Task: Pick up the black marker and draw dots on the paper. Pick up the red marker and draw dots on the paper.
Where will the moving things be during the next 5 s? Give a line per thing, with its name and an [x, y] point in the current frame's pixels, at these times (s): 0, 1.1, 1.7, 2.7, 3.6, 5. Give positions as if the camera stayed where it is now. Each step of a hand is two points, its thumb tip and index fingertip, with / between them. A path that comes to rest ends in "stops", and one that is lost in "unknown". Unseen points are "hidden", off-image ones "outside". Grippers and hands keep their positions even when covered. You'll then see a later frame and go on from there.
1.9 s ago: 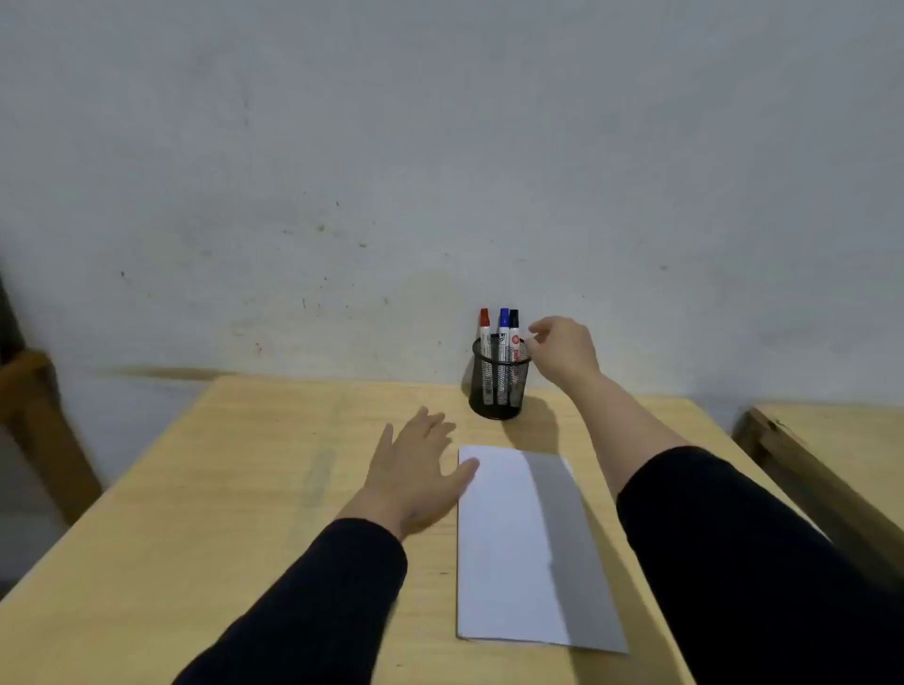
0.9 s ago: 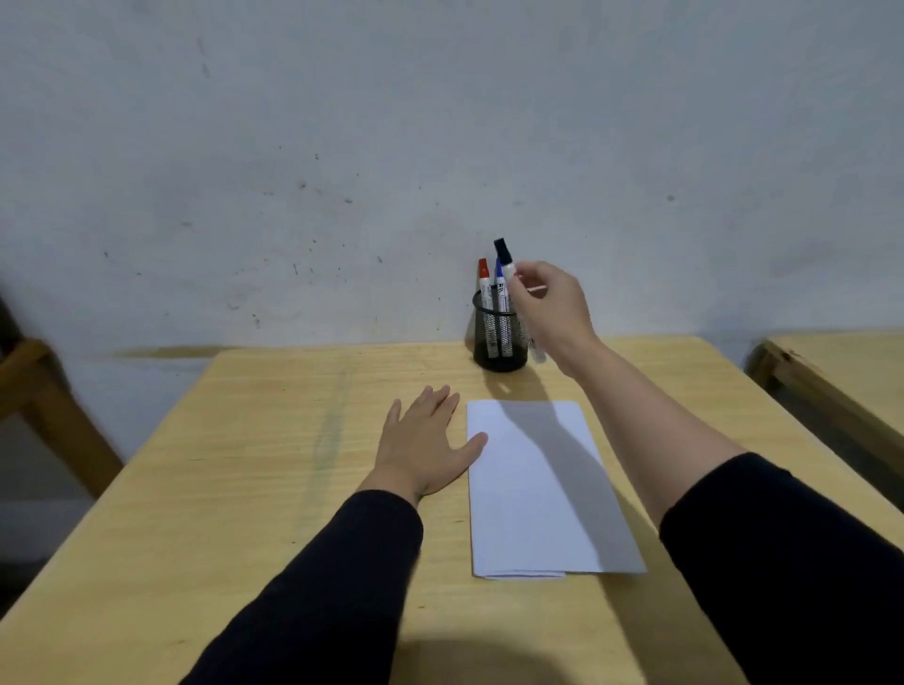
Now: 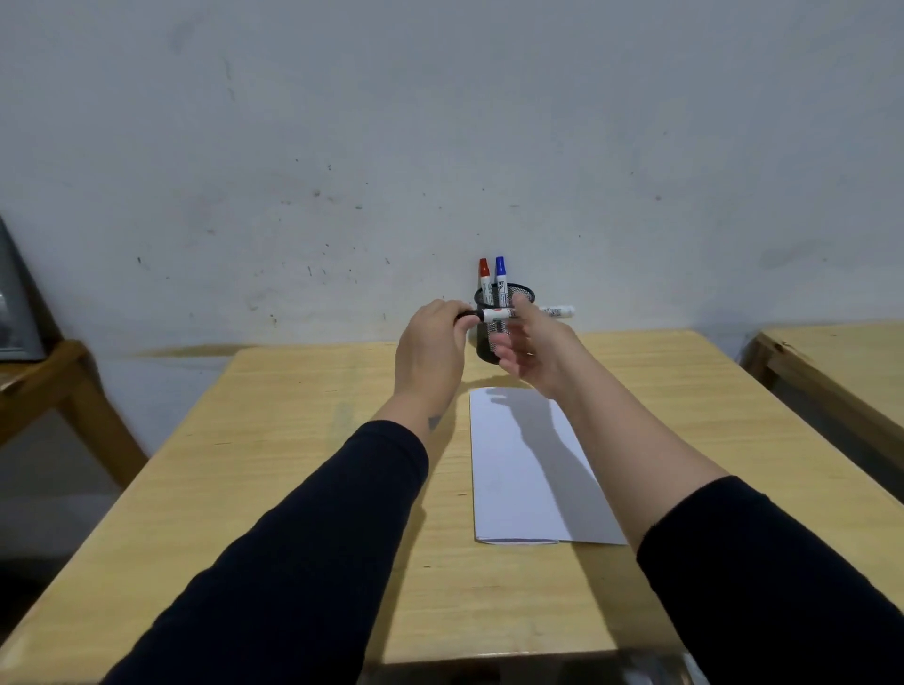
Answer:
black marker: [517, 312] [531, 340] [509, 353] [543, 321] [544, 294] [512, 282]
black marker cap: [472, 315] [462, 384] [462, 384] [460, 364] [487, 313] [510, 265]
left hand: [468, 312]/[473, 313] [467, 386]/[448, 366] [473, 401]/[445, 370] [460, 369]/[465, 367] [483, 312]/[489, 305] [523, 312]/[493, 288]
right hand: [509, 298]/[499, 327] [499, 337]/[503, 341] [486, 357]/[482, 383] [514, 329]/[511, 333] [511, 303]/[517, 298] [515, 277]/[517, 268]

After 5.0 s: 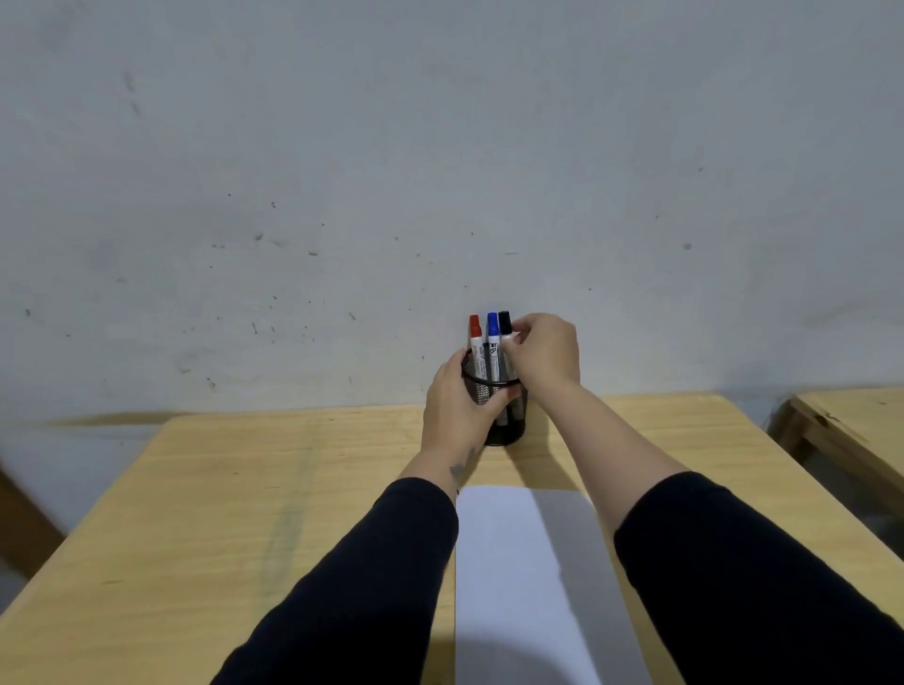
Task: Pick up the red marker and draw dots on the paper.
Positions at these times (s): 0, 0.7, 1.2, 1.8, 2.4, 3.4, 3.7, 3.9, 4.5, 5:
red marker: [477, 359] [475, 343] [513, 314] [510, 392] [530, 392] [542, 407] [536, 444] [522, 451] [511, 451] [543, 426]
red marker cap: [475, 325] [472, 320] [496, 267] [451, 386] [464, 410] [451, 459] [448, 471] stops
left hand: [522, 389]/[484, 353] [491, 390]/[475, 354] [467, 322]/[445, 291] [447, 382]/[453, 375] [457, 405]/[471, 403] [453, 455]/[441, 440] [468, 505]/[423, 449] [468, 505]/[424, 451] [468, 506]/[424, 451] [464, 492]/[426, 442]
right hand: [511, 338]/[513, 325] [482, 346]/[481, 349] [510, 302]/[502, 296] [499, 409]/[489, 425] [507, 382]/[495, 385] [504, 405]/[514, 402] [493, 435]/[490, 438] [485, 452]/[479, 465] [477, 462]/[480, 482] [496, 427]/[495, 431]

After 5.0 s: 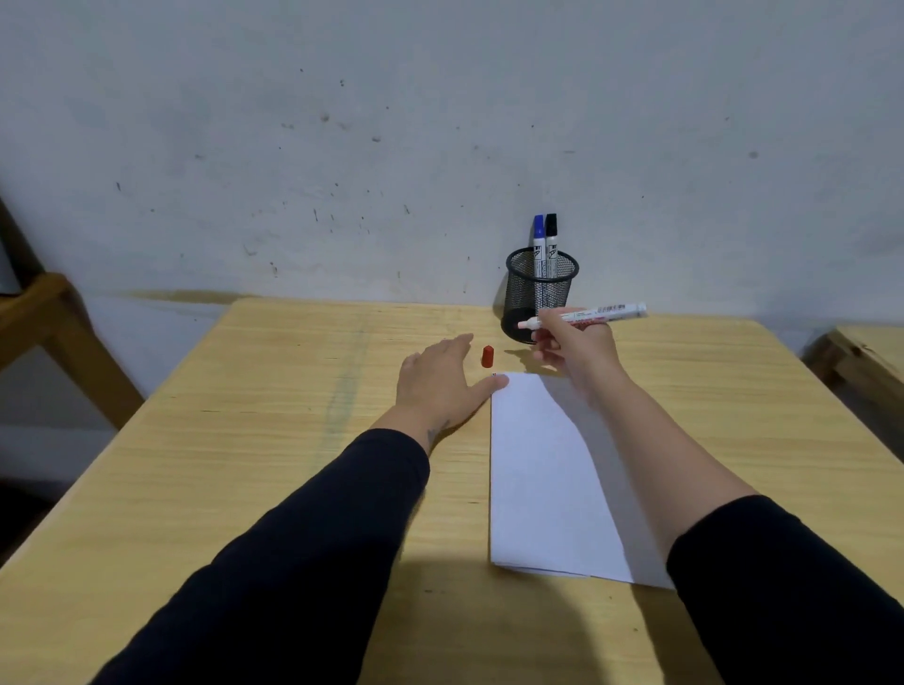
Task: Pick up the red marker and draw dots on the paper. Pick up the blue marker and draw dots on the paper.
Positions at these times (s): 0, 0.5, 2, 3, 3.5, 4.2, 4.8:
red marker: [583, 316] [602, 309] [571, 265] [565, 250] [563, 255] [559, 262] [559, 262]
blue marker: [540, 261] [540, 261] [540, 261] [540, 261] [534, 245] [567, 181] [557, 286]
red marker cap: [487, 356] [500, 322] [508, 261] [570, 214] [568, 221] [564, 231] [564, 231]
blue marker cap: [538, 226] [538, 226] [538, 226] [538, 226] [527, 228] [567, 128] [534, 257]
left hand: [503, 372]/[469, 331] [499, 328]/[499, 319] [505, 262]/[511, 255] [569, 290]/[533, 265] [558, 291]/[533, 258] [560, 294]/[518, 257] [532, 255]/[539, 242]
right hand: [538, 316]/[537, 319] [560, 314]/[565, 301] [538, 297]/[541, 294] [567, 238]/[573, 230] [542, 244]/[539, 237] [568, 153]/[569, 145] [548, 271]/[537, 266]

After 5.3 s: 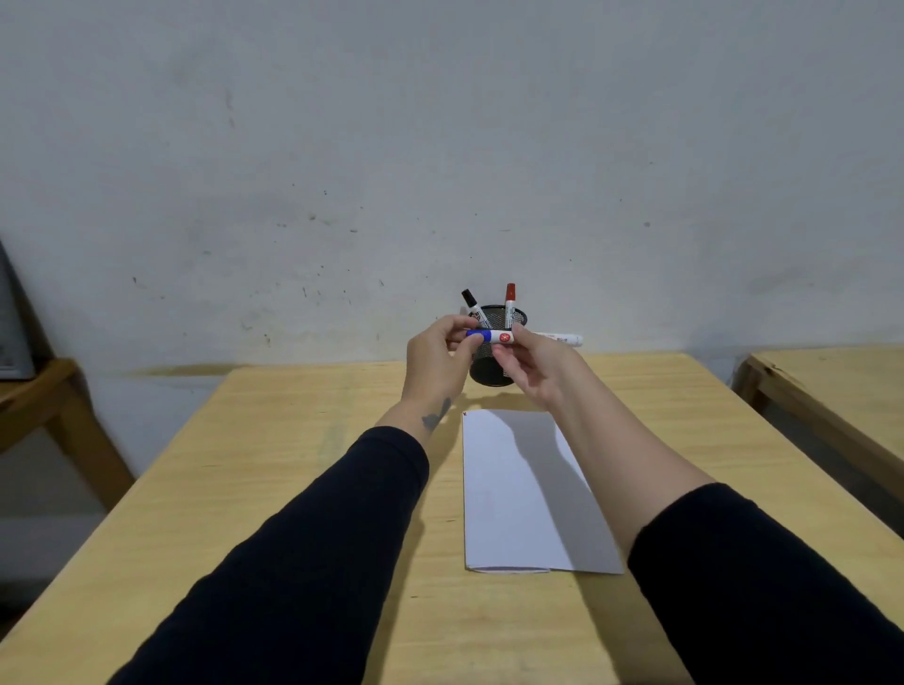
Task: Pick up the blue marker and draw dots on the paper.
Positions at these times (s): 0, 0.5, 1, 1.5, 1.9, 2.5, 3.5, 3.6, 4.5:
blue marker: [523, 338] [557, 331] [525, 349] [500, 373] [499, 377] [542, 352] [532, 328] [532, 330] [500, 257]
blue marker cap: [479, 335] [443, 383] [452, 403] [453, 410] [453, 410] [451, 408] [471, 337] [471, 337] [481, 239]
left hand: [475, 335]/[479, 326] [446, 385]/[445, 389] [464, 398]/[447, 396] [470, 424]/[437, 390] [471, 425]/[438, 391] [455, 413]/[457, 401] [477, 339]/[481, 333] [479, 343]/[481, 336] [497, 334]/[449, 306]
right hand: [507, 328]/[501, 337] [536, 331]/[534, 335] [499, 341]/[505, 357] [479, 376]/[477, 404] [478, 383]/[477, 404] [501, 361]/[505, 360] [492, 339]/[490, 332] [492, 343]/[491, 334] [501, 261]/[499, 255]

